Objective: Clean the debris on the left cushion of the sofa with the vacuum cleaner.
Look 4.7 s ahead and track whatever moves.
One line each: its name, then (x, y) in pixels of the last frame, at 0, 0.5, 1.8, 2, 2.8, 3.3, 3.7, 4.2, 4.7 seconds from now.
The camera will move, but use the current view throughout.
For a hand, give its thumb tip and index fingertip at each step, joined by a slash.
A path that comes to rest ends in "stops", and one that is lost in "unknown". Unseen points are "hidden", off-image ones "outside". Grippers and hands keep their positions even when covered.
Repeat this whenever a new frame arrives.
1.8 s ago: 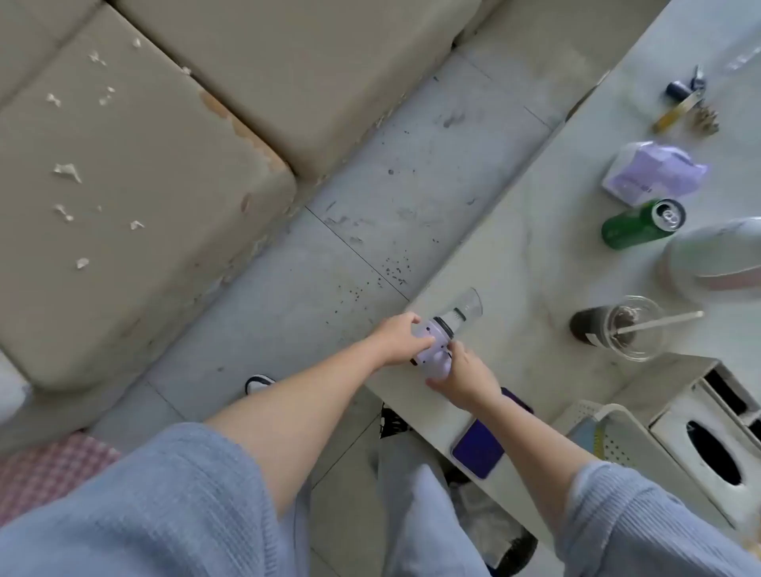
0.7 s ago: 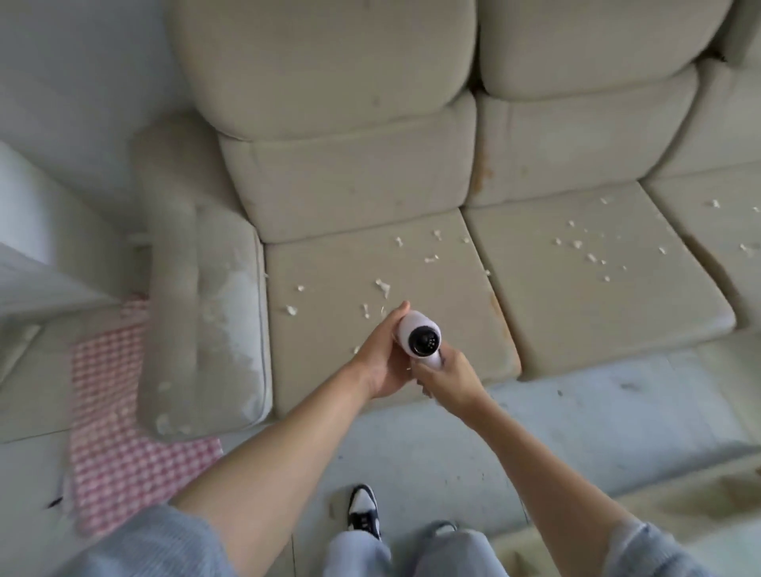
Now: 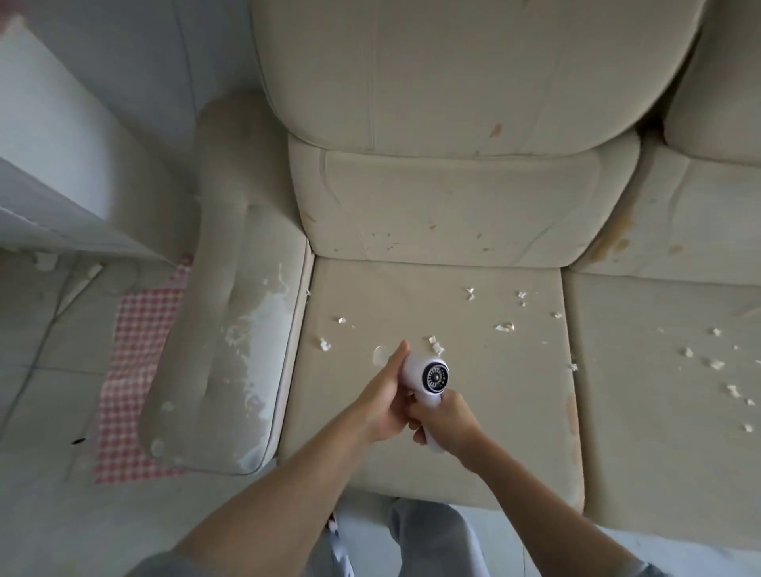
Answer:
lilac handheld vacuum cleaner: (423, 374) (350, 311) (319, 321) (342, 311) (351, 341) (349, 345) (352, 328) (426, 367) (428, 392)
left hand: (412, 342)/(439, 378) (330, 296)/(362, 309) (318, 324)/(327, 317) (330, 307)/(333, 300) (331, 349)/(336, 327) (329, 362)/(331, 330) (327, 344)/(337, 316) (395, 380)/(410, 351) (405, 412)/(411, 378)
right hand: (415, 413)/(414, 418) (344, 335)/(347, 342) (323, 330)/(326, 325) (346, 331)/(349, 329) (355, 365)/(357, 366) (350, 369)/(351, 367) (349, 354)/(345, 348) (421, 394)/(417, 388) (429, 417)/(426, 417)

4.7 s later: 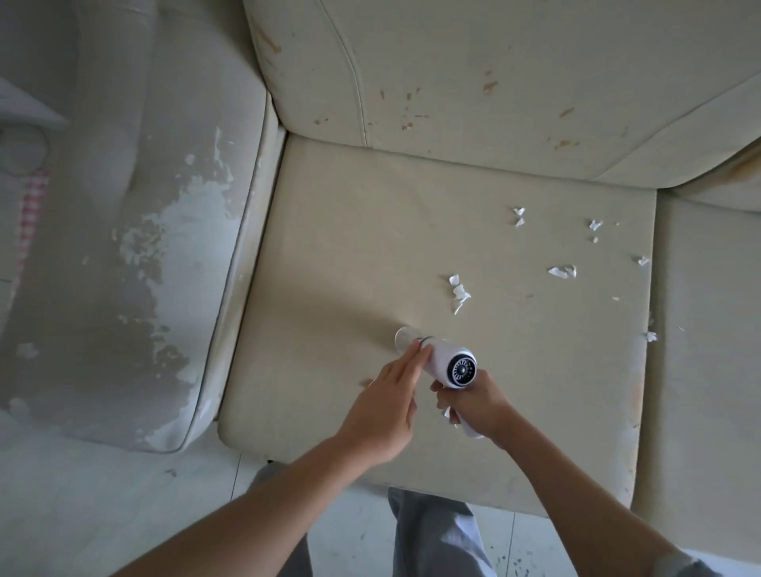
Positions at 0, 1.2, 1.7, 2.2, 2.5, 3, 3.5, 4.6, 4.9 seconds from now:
lilac handheld vacuum cleaner: (447, 363) (426, 429) (509, 473) (483, 449) (480, 394) (506, 340) (519, 329) (567, 260) (555, 235)
left hand: (409, 390)/(424, 341) (406, 395)/(444, 415) (503, 438)/(520, 474) (474, 416)/(498, 447) (467, 362)/(495, 399) (503, 307)/(509, 337) (502, 298)/(527, 327) (555, 246)/(570, 268) (545, 216)/(555, 242)
right hand: (443, 399)/(439, 399) (419, 471)/(418, 472) (495, 514)/(491, 511) (470, 485)/(472, 488) (473, 433)/(468, 437) (488, 371)/(484, 366) (505, 361)/(501, 357) (554, 290)/(549, 287) (537, 263)/(533, 258)

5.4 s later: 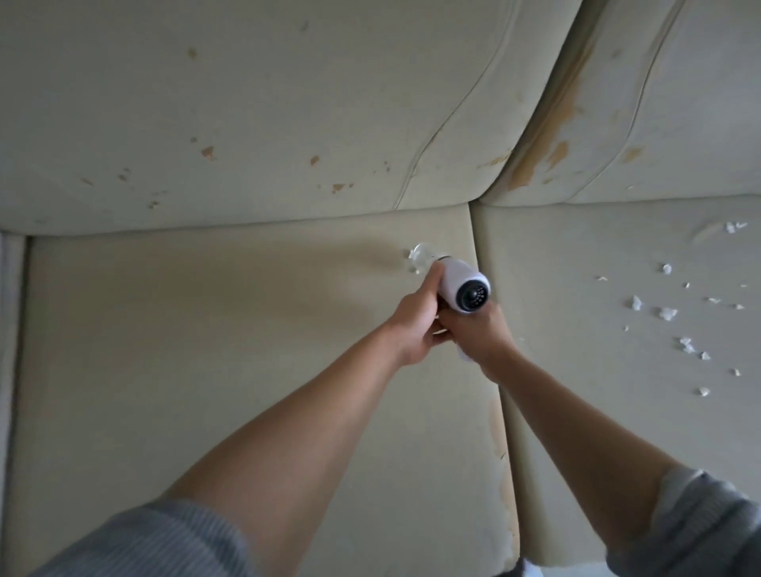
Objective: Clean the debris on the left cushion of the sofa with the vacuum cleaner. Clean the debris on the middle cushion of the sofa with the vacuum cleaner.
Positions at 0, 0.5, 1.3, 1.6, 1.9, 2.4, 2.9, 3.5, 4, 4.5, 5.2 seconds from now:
lilac handheld vacuum cleaner: (460, 284) (482, 275) (528, 308) (509, 356) (521, 375) (564, 405) (559, 399) (572, 522) (508, 533) (688, 480) outside
left hand: (446, 265)/(464, 292) (460, 260)/(484, 283) (513, 292)/(533, 314) (488, 343)/(513, 353) (502, 359)/(521, 373) (544, 390)/(560, 409) (543, 388)/(554, 400) (551, 505)/(564, 518) (474, 503)/(504, 518) (665, 442)/(657, 462) (754, 399)/outside
right hand: (439, 317)/(437, 310) (467, 307)/(463, 303) (517, 343)/(514, 335) (506, 391)/(500, 386) (509, 404)/(511, 404) (565, 445)/(549, 433) (555, 437)/(554, 427) outside/(574, 567) outside/(528, 565) (708, 532)/(684, 511) outside

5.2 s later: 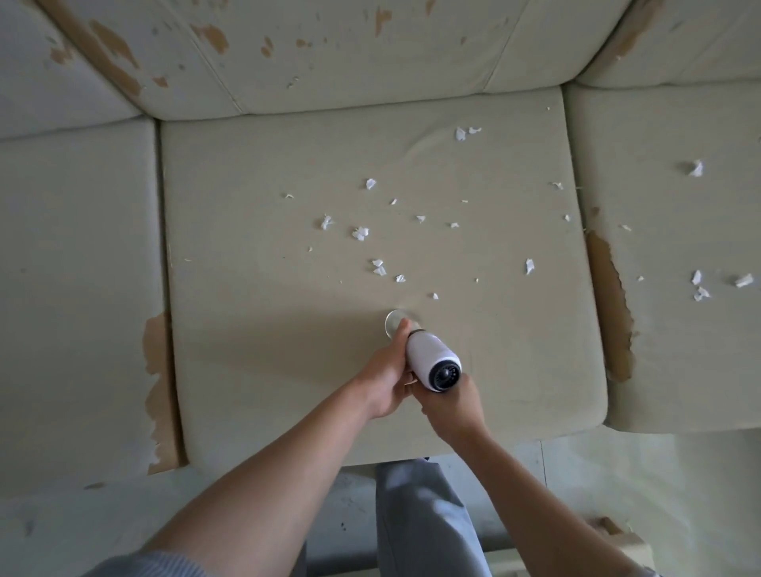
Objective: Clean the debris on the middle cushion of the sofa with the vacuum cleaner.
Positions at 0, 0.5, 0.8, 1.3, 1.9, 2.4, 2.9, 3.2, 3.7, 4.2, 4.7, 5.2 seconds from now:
lilac handheld vacuum cleaner: (430, 359) (406, 290) (431, 311) (431, 314) (330, 274) (216, 266) (199, 279) (282, 225) (341, 245) (402, 259) (416, 210) (416, 226)
left hand: (413, 321)/(433, 350) (391, 257)/(411, 285) (415, 268)/(435, 303) (408, 278)/(434, 306) (308, 239)/(336, 265) (191, 237)/(223, 254) (173, 255)/(206, 268) (262, 190)/(288, 212) (320, 215)/(347, 237) (380, 228)/(402, 254) (399, 173)/(417, 208) (397, 196)/(420, 223)
right hand: (415, 390)/(424, 396) (389, 318)/(399, 319) (408, 334)/(422, 342) (413, 338)/(418, 343) (322, 303)/(329, 297) (207, 298)/(213, 283) (190, 313)/(195, 302) (272, 259)/(273, 253) (330, 277)/(336, 280) (391, 290)/(397, 293) (398, 237)/(405, 241) (399, 252)/(405, 254)

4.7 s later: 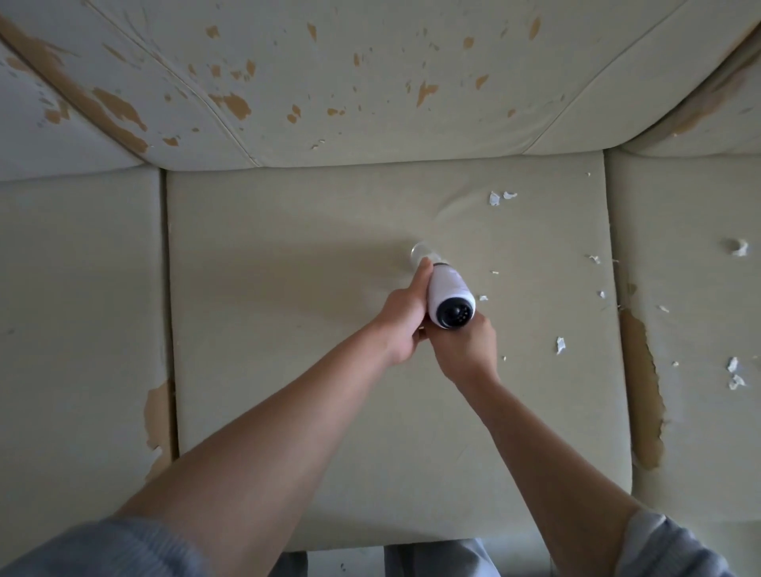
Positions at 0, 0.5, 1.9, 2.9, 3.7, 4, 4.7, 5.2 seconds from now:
lilac handheld vacuum cleaner: (448, 295) (447, 312) (559, 405) (619, 398) (647, 320) (643, 313) (700, 345) (671, 258)
left hand: (432, 257)/(448, 288) (428, 279)/(450, 305) (552, 366)/(553, 389) (620, 362)/(617, 385) (652, 283)/(641, 311) (655, 275)/(645, 305) (709, 295)/(678, 328) (673, 217)/(652, 261)
right hand: (428, 324)/(434, 330) (428, 342)/(435, 344) (544, 441)/(551, 438) (596, 425)/(605, 430) (628, 345)/(632, 346) (621, 340)/(629, 341) (669, 378)/(669, 367) (658, 293)/(651, 297)

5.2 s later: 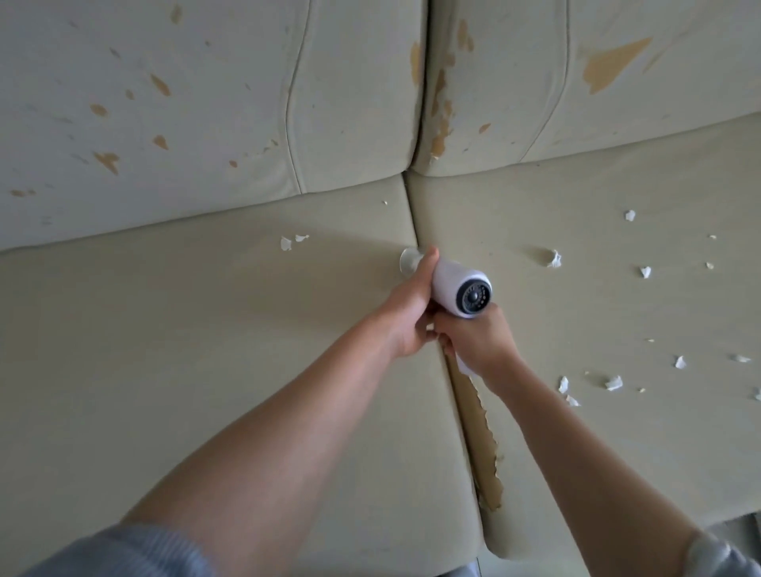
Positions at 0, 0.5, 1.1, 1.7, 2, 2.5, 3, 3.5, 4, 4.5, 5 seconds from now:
lilac handheld vacuum cleaner: (458, 287) (421, 215) (337, 256) (387, 308) (472, 356) (559, 416) (604, 504) (644, 445) (713, 449) (710, 439) (755, 409)
left hand: (445, 245)/(461, 286) (398, 176)/(426, 208) (303, 222)/(342, 243) (356, 274)/(393, 297) (447, 317)/(474, 344) (526, 381)/(553, 399) (568, 460)/(591, 489) (615, 408)/(622, 428) (688, 411)/(696, 436) (687, 398)/(694, 425) (735, 363)/(735, 395)
right hand: (441, 330)/(439, 334) (405, 253)/(411, 256) (330, 293)/(333, 288) (369, 341)/(371, 337) (452, 391)/(460, 387) (553, 454)/(561, 461) (590, 544)/(591, 541) (637, 481)/(654, 487) (702, 479)/(722, 490) (696, 470)/(706, 476) (732, 438)/(745, 447)

